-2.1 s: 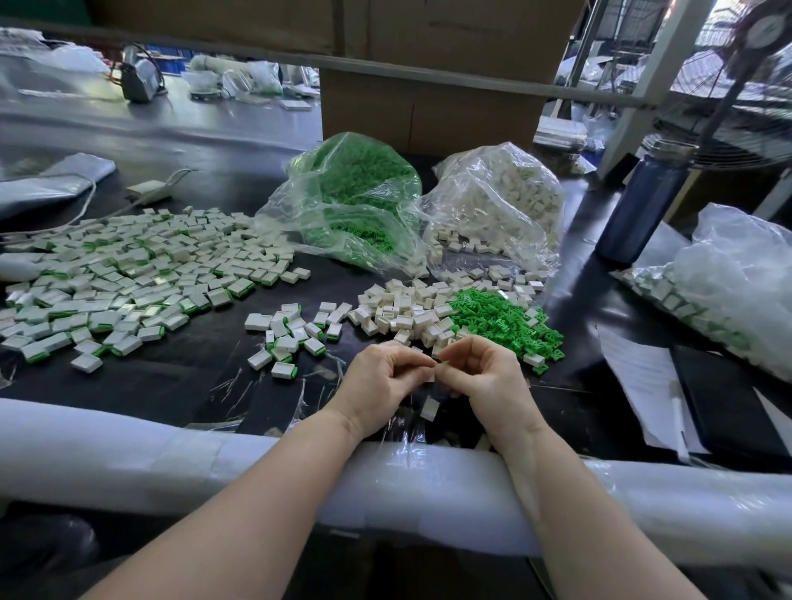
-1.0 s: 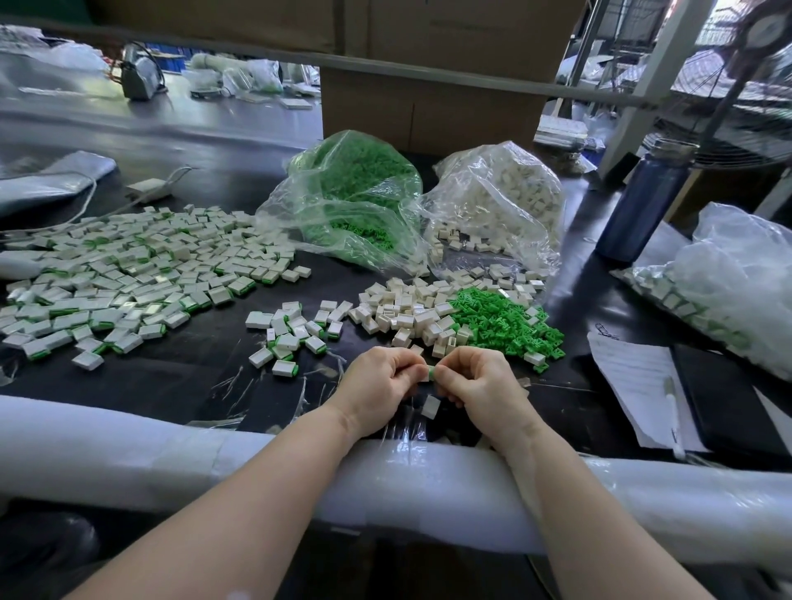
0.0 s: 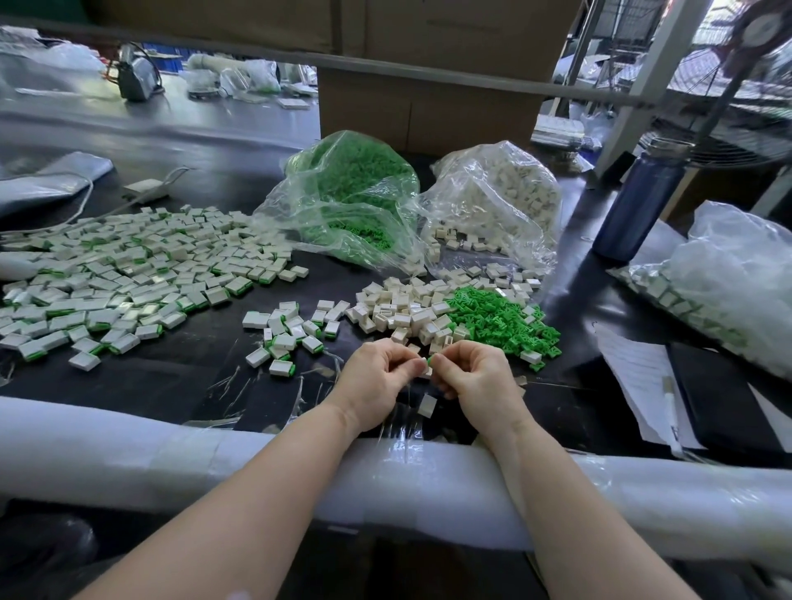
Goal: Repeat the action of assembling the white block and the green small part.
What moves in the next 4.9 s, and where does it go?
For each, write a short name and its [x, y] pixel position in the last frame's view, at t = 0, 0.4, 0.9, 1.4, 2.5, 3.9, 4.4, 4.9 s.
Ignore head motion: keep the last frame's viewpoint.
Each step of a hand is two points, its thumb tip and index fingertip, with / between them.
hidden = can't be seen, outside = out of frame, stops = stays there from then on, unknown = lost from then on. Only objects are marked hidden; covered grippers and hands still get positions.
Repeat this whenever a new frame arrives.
left hand: [423, 358]/[425, 360] [426, 366]/[428, 370] [432, 362]/[428, 355] [421, 359]/[423, 354] [428, 360]/[434, 354] [429, 378]/[442, 372] [429, 379]/[442, 374] [437, 382]/[448, 376]
right hand: [428, 357]/[429, 367] [428, 365]/[430, 375] [435, 354]/[433, 355] [426, 361]/[430, 372] [423, 359]/[430, 366] [421, 362]/[413, 370] stops

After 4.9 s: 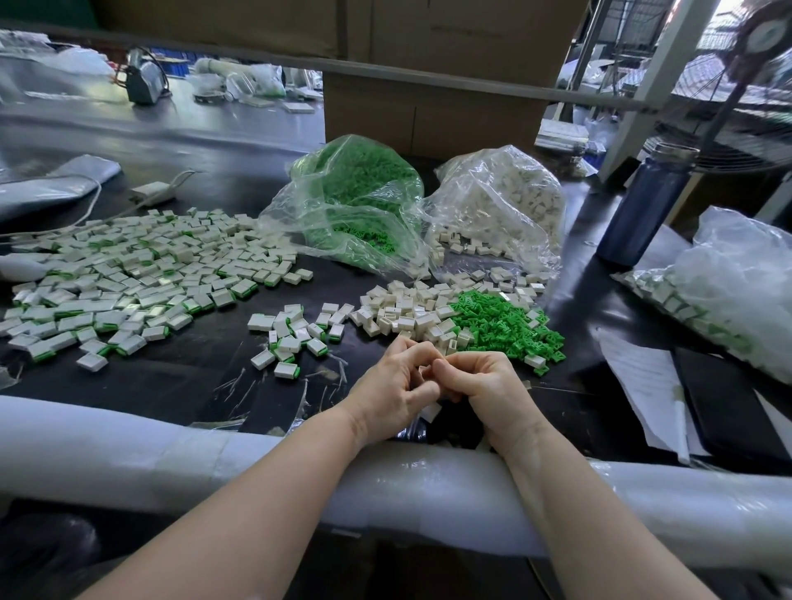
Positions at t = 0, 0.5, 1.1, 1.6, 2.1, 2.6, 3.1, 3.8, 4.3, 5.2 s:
white block: hidden [425, 365] [401, 344] [370, 345] [339, 346] stops
small green part: hidden [430, 360] hidden hidden [348, 351] stops
white block: hidden hidden [426, 373] [426, 373] [428, 374] [422, 363] [420, 360] [418, 358] [424, 365] [425, 377]
small green part: hidden hidden [470, 377] [470, 377] [464, 366] [457, 355] [444, 354] [432, 359] [434, 362] hidden
left hand: [441, 386]/[452, 380] [434, 365]/[432, 361] [396, 347]/[406, 331] [364, 344]/[348, 331] [430, 366]/[428, 346] [425, 364]/[428, 356] [422, 362]/[434, 351] [421, 356]/[422, 350] [422, 361]/[433, 359] [424, 370]/[436, 367]
right hand: [428, 365]/[423, 377] [429, 363]/[432, 360] [461, 346]/[460, 349] [488, 349]/[486, 355] [463, 365]/[475, 368] [453, 350]/[457, 348] [441, 355]/[443, 352] [432, 364]/[433, 357] [434, 367]/[438, 357] [428, 379]/[435, 371]

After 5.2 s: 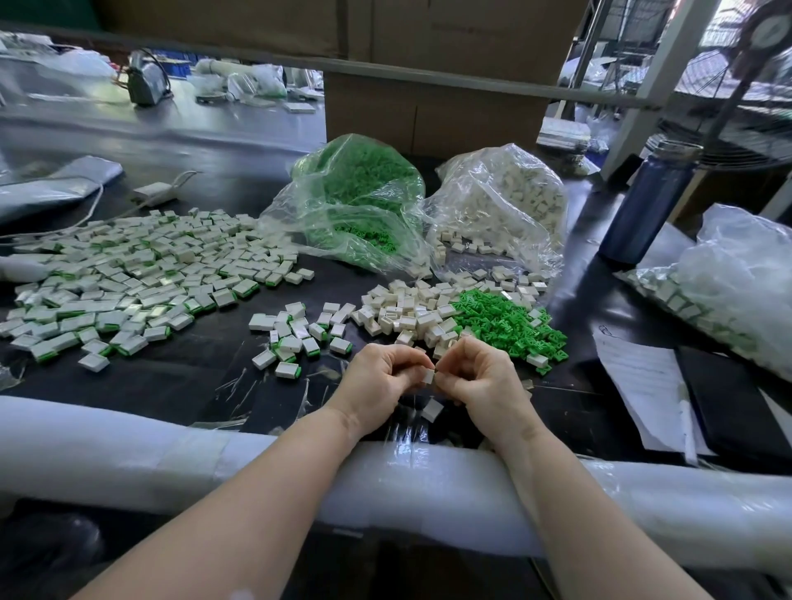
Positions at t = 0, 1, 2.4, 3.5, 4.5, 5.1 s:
white block: [427, 376] [426, 360] [427, 364] [427, 374] [429, 366] hidden
right hand: [430, 379]/[437, 371] [438, 357]/[438, 364] [437, 358]/[437, 357] [432, 368]/[434, 379] [437, 345]/[425, 352] [425, 354]/[417, 372]

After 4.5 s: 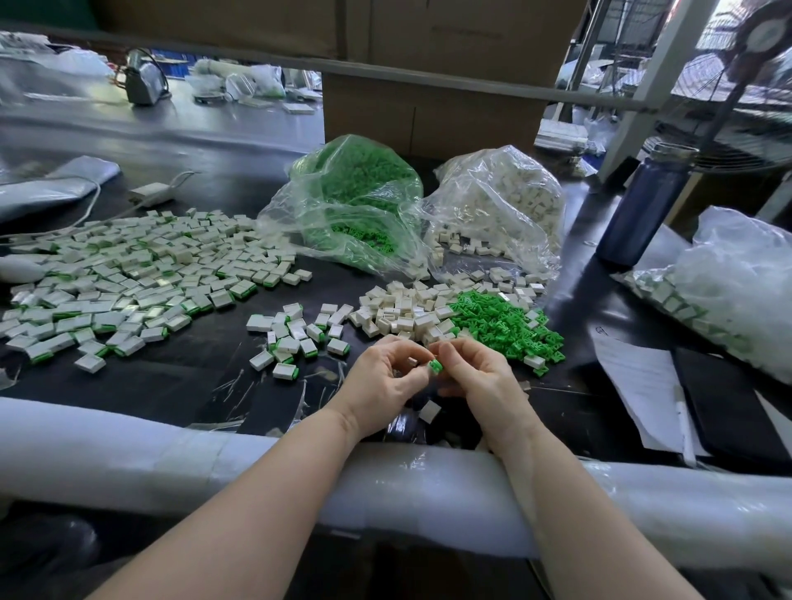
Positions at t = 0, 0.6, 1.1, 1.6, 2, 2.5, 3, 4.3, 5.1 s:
white block: [427, 367] hidden hidden hidden hidden hidden [420, 365] hidden [337, 353]
small green part: [436, 366] hidden hidden hidden hidden hidden [427, 360] hidden [347, 356]
left hand: [431, 366]/[438, 364] [434, 374]/[443, 365] [432, 381]/[446, 371] [433, 382]/[445, 378] [438, 384]/[446, 377] [439, 385]/[448, 380] [429, 364]/[428, 356] [387, 347]/[385, 325] [417, 364]/[422, 354]
right hand: [435, 346]/[423, 354] [423, 355]/[415, 373] [425, 363]/[411, 373] [427, 363]/[415, 378] [426, 362]/[416, 379] [427, 361]/[418, 381] [429, 361]/[431, 360] [464, 358]/[464, 354] [455, 358]/[443, 346]

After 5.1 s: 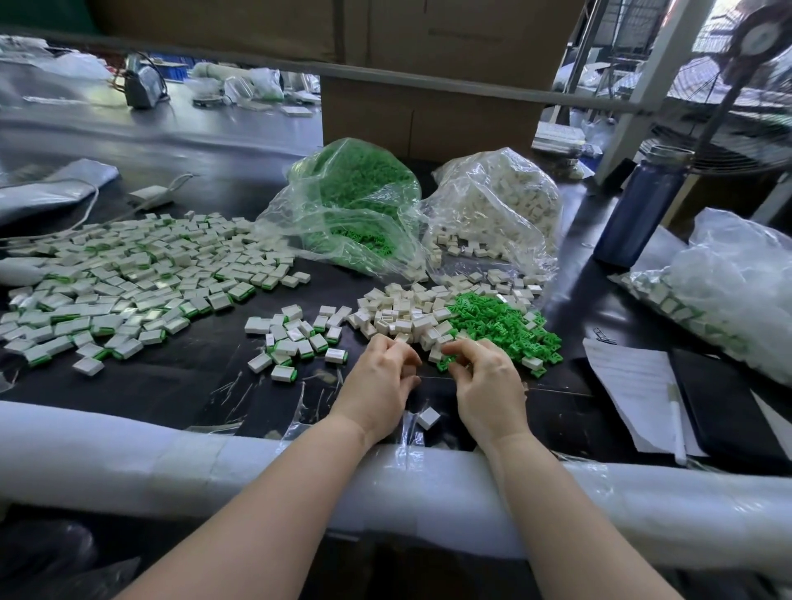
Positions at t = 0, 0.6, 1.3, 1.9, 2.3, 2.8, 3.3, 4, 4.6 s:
white block: [412, 360] [418, 364] [420, 372] [422, 383] [420, 367] [422, 369] [422, 370] stops
small green part: [445, 361] [432, 361] [428, 367] [428, 367] [428, 366] [428, 366] [427, 367] stops
left hand: [415, 366]/[420, 355] [417, 362]/[426, 356] [419, 365]/[432, 362] [423, 375]/[434, 374] [426, 376]/[430, 360] [422, 361]/[428, 365] [426, 364]/[430, 366] [423, 363]/[430, 368] [423, 368]/[426, 370]
right hand: [453, 359]/[441, 348] [432, 362]/[431, 354] [427, 371]/[428, 362] [427, 379]/[437, 360] [431, 362]/[433, 362] [429, 362]/[430, 371] [429, 364]/[429, 367] [430, 364]/[432, 374] [428, 371]/[429, 380]

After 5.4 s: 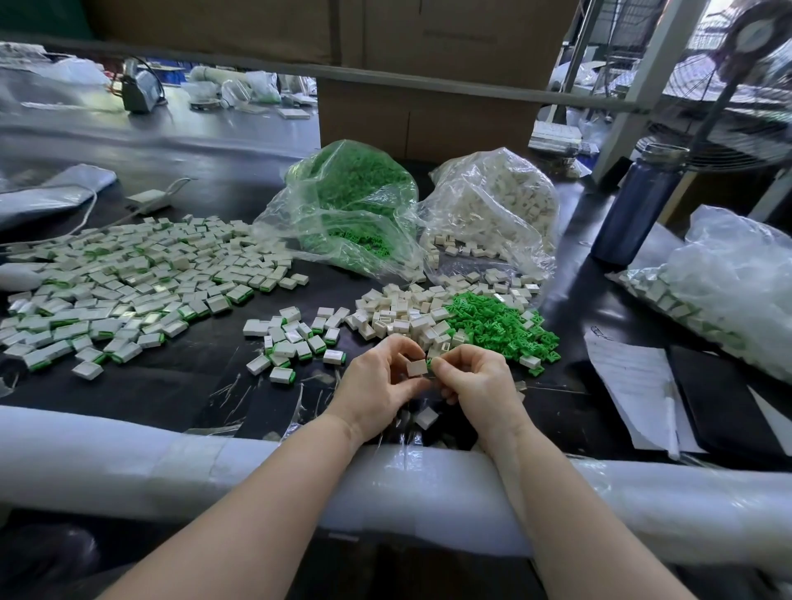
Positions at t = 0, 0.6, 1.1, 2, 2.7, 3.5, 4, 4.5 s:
left hand: [432, 377]/[425, 360] [424, 364]/[429, 367] [423, 365]/[429, 366] [421, 367]/[425, 367] [431, 361]/[435, 352] [426, 367]/[431, 364] [427, 370]/[430, 365] [430, 364]/[433, 361]

